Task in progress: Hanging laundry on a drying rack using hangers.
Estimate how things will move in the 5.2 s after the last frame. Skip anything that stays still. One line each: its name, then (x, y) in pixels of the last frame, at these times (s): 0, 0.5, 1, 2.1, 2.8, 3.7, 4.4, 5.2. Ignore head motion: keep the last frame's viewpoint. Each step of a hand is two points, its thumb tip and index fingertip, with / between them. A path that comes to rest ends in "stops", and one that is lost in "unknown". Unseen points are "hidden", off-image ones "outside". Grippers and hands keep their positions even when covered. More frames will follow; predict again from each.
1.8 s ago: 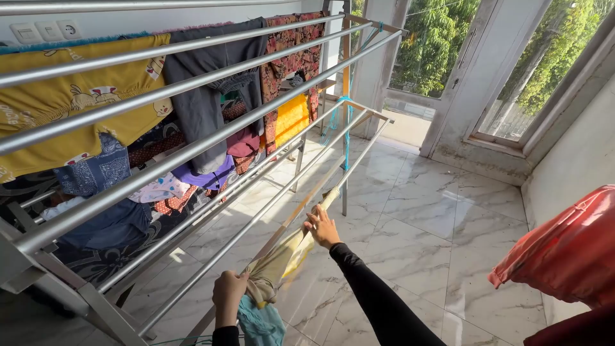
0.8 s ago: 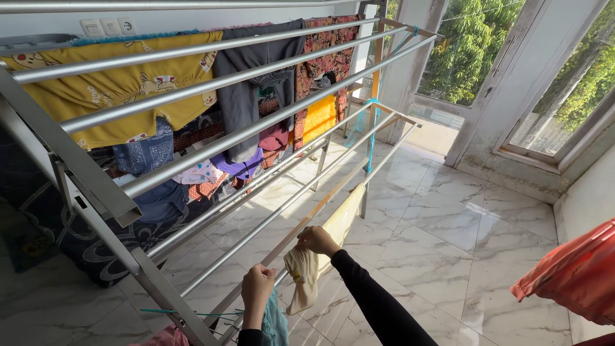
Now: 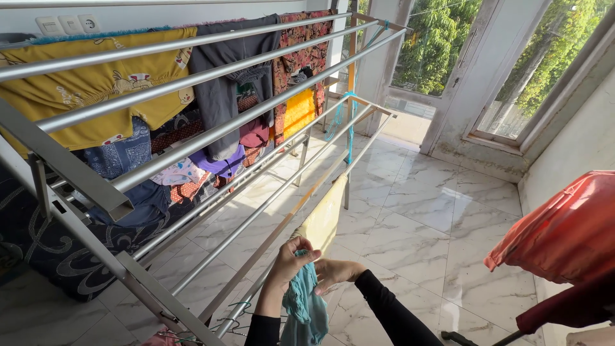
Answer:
teal T-shirt: (305, 303) (359, 310) outside (421, 341) (434, 334) outside outside outside
green wire hanger: (226, 325) (226, 325) (226, 325) (226, 325) (226, 325) (226, 325) outside outside
left hand: (319, 254)/(312, 251) (335, 276)/(331, 266) (361, 265)/(362, 257) (388, 282)/(400, 272) (377, 290)/(385, 282) outside outside (358, 336)/(375, 320)
right hand: (315, 288)/(300, 276) (414, 312)/(416, 302) outside/(450, 332) outside/(495, 340) (515, 337)/(509, 323) (317, 312)/(312, 307) (268, 299)/(261, 295) outside/(519, 344)

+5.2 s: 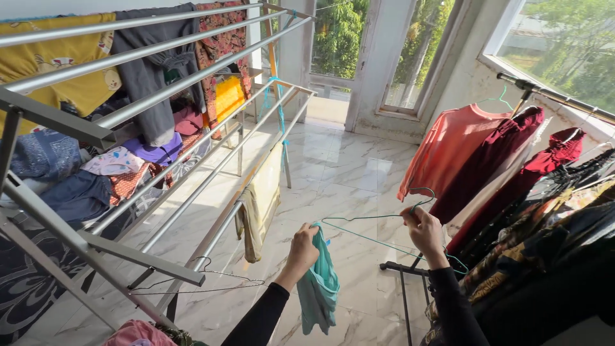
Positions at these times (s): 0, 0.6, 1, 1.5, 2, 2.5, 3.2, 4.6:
teal T-shirt: (318, 285) (325, 232) (351, 254) (330, 234) (305, 240) (327, 225) (347, 230) (341, 225)
green wire hanger: (399, 234) (379, 230) (393, 222) (379, 200) (327, 194) (353, 164) (363, 164) (375, 168)
left hand: (308, 243)/(318, 229) (365, 230)/(368, 216) (357, 195)/(356, 194) (342, 179)/(340, 174) (286, 189)/(284, 188) (282, 178)/(267, 179) (306, 177)/(300, 175) (245, 183)/(243, 191)
right hand: (405, 212)/(404, 211) (375, 217)/(376, 216) (398, 208)/(393, 206) (364, 244)/(353, 242) (367, 223)/(350, 206) (393, 168)/(394, 167) (409, 172)/(411, 170) (421, 193)/(418, 188)

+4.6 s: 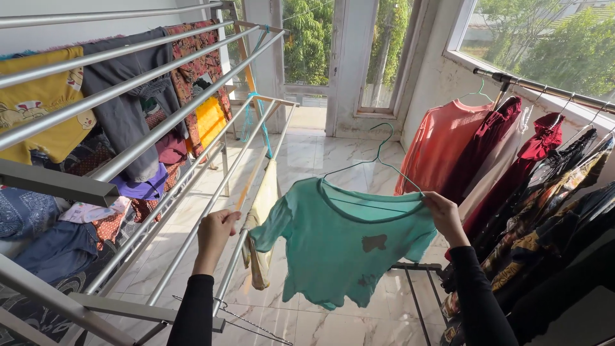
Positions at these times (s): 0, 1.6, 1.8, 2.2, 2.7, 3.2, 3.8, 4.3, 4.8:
teal T-shirt: (346, 242) (288, 202) (288, 202) (286, 188) stops
yellow printed T-shirt: (261, 211) (261, 211) (261, 211) (257, 209) (271, 217) (323, 228) (349, 286) outside outside
green wire hanger: (375, 181) (276, 174) (277, 171) (278, 164) stops
dark wire hanger: (235, 320) (235, 320) (235, 320) (235, 320) (235, 320) (235, 320) (235, 320) (235, 320) (207, 326)
right hand: (422, 200)/(418, 195) (301, 179)/(302, 177) (302, 181)/(306, 172) (262, 212)/(259, 218) (277, 189)/(274, 193) (364, 163)/(359, 165) (365, 244)/(358, 240) (274, 295)/(261, 275) (217, 306)/(218, 306)

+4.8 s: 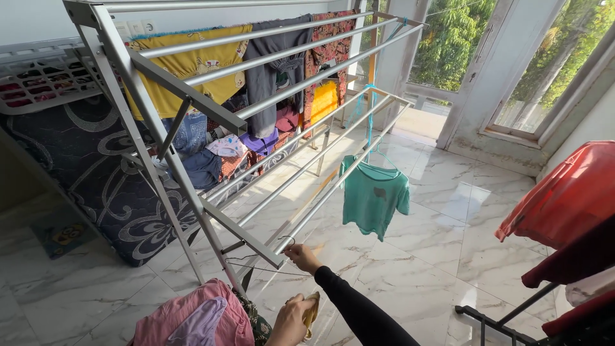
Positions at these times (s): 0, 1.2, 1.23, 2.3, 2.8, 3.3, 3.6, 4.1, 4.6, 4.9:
yellow printed T-shirt: (310, 312) (358, 265) (361, 262) (364, 232) (338, 245) (359, 239) (369, 236) (361, 234) (358, 259) (378, 257)
dark wire hanger: (274, 261) (416, 263) (419, 265) (430, 210) (376, 192) (400, 174) (406, 173) (381, 163) (377, 189) (391, 185)
left hand: (300, 319)/(314, 301) (398, 237)/(394, 231) (398, 235)/(394, 229) (388, 186)/(391, 179) (335, 179)/(340, 173) (321, 172)/(309, 173) (326, 169)/(314, 154) (322, 158)/(324, 159) (332, 181)/(333, 178) (321, 197)/(322, 188)
right hand: (285, 252)/(286, 253) (424, 244)/(417, 242) (427, 245)/(417, 242) (392, 229)/(380, 232) (417, 233)/(404, 211) (440, 180)/(432, 181) (450, 184)/(441, 181) (445, 194)/(442, 178) (439, 224)/(437, 222) (433, 216)/(429, 214)

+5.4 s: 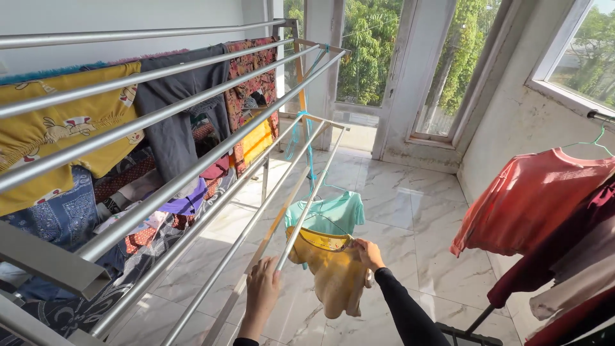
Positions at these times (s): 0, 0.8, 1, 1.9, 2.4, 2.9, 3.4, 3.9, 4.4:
yellow printed T-shirt: (333, 269) (325, 259) stops
left hand: (277, 272)/(275, 257) (277, 283)/(273, 268) (276, 296)/(271, 279) outside outside unknown
right hand: (357, 243)/(353, 242) (354, 247)/(356, 240) (348, 265)/(347, 256) outside outside outside outside outside outside

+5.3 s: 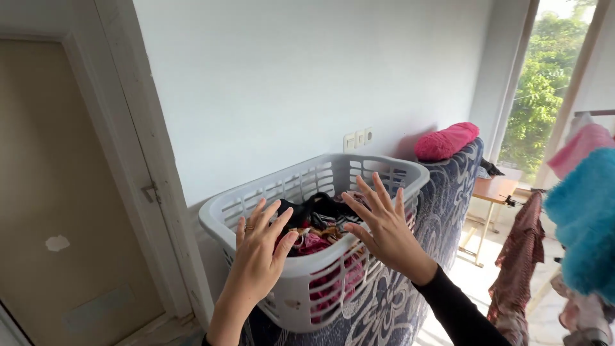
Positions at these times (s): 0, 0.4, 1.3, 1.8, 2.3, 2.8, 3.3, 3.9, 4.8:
red garment: hidden (269, 224) (280, 195) (286, 179) (280, 167) (244, 157) (251, 197) (254, 195) (270, 201)
magenta patterned garment: (322, 259) (322, 259) (322, 259) (322, 259) (322, 259) (322, 259) (322, 259) (298, 246) (295, 178)
black garment: (312, 209) (312, 209) (292, 202) (294, 168) (300, 154) (314, 164) (318, 185) stops
brown garment: (332, 234) (332, 234) (332, 234) (324, 219) (314, 207) (325, 199) (336, 237) (323, 191) (323, 191)
left hand: (293, 232)/(287, 210) (272, 215)/(270, 199) (274, 240)/(273, 214) (267, 222)/(257, 199) (267, 150)/(264, 150) (185, 134)/(194, 136) (245, 184)/(231, 189) (251, 189)/(239, 192) (284, 161)/(265, 147)
right hand: (347, 226)/(345, 194) (296, 212)/(290, 198) (303, 270)/(274, 254) (302, 173)/(287, 172) (292, 157)/(279, 147) (330, 147)/(318, 146) (342, 231)/(336, 225) (302, 215)/(290, 212) (279, 142)/(263, 129)

